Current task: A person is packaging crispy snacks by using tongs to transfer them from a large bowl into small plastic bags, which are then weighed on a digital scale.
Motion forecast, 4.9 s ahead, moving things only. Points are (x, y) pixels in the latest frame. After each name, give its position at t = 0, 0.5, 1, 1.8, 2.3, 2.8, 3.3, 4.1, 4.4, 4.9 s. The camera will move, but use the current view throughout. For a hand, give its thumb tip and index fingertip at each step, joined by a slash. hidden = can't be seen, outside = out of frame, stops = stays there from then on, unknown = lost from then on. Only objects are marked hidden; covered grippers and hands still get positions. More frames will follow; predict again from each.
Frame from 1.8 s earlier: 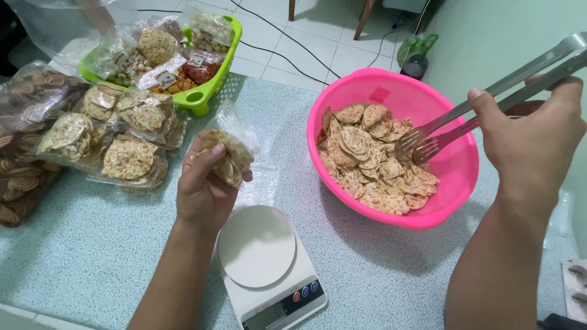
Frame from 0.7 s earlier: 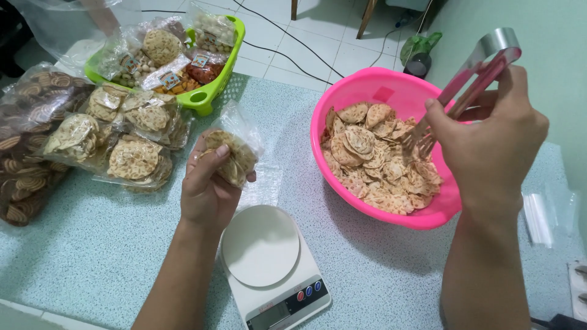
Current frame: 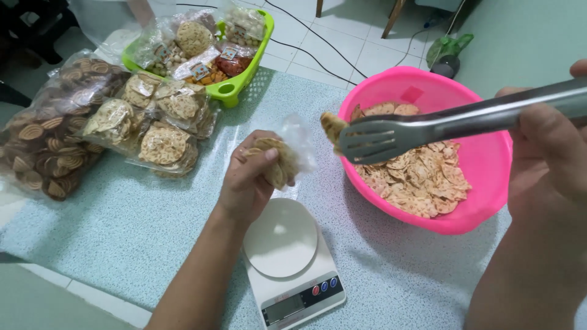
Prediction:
metal tongs: (477, 119) (453, 143) (448, 142) (457, 139) (453, 139) (438, 137) (506, 93) (511, 102) (512, 102) (544, 94)
small clear plastic bag of chips: (278, 159) (282, 173) (278, 163) (297, 181) (290, 171) (286, 160) (271, 148) (278, 153) stops
small bunch of crispy chips: (334, 130) (317, 175) (310, 168) (315, 177) hidden hidden hidden hidden hidden hidden
left hand: (275, 154)/(278, 144) (293, 169)/(296, 162) (274, 148)/(277, 144) (311, 209)/(321, 170) (300, 191)/(306, 155) (300, 180)/(308, 139) (276, 151)/(266, 132) (276, 145)/(276, 136) stops
right hand: (533, 108)/(564, 68) (477, 135)/(508, 90) (477, 136)/(510, 91) (428, 154)/(466, 109) (457, 141)/(495, 97) (443, 139)/(485, 107) (545, 97)/(557, 76) (489, 106)/(537, 74) (491, 105)/(538, 77) (523, 90)/(564, 77)

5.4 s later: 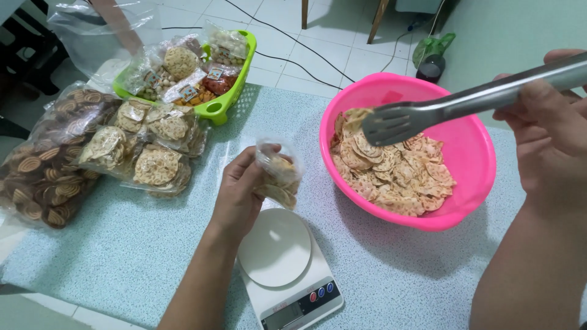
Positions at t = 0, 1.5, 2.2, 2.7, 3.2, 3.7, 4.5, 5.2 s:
metal tongs: (486, 97) (448, 138) (439, 138) (443, 132) (499, 86) (433, 117) (492, 94) (464, 97)
small clear plastic bag of chips: (278, 174) (297, 202) (297, 195) (294, 190) (274, 174) stops
left hand: (263, 161)/(278, 151) (310, 210)/(317, 183) (314, 218)/(317, 174) (309, 205)/(306, 165) (271, 168)/(270, 145) (272, 166)/(271, 145) (272, 166)/(274, 144) (275, 170)/(276, 149)
right hand: (535, 80)/(545, 62) (447, 144)/(457, 101) (443, 144)/(460, 92) (487, 132)/(505, 74) (474, 85)/(528, 66) (404, 136)/(440, 95) (469, 98)/(514, 75) (436, 105)/(484, 77)

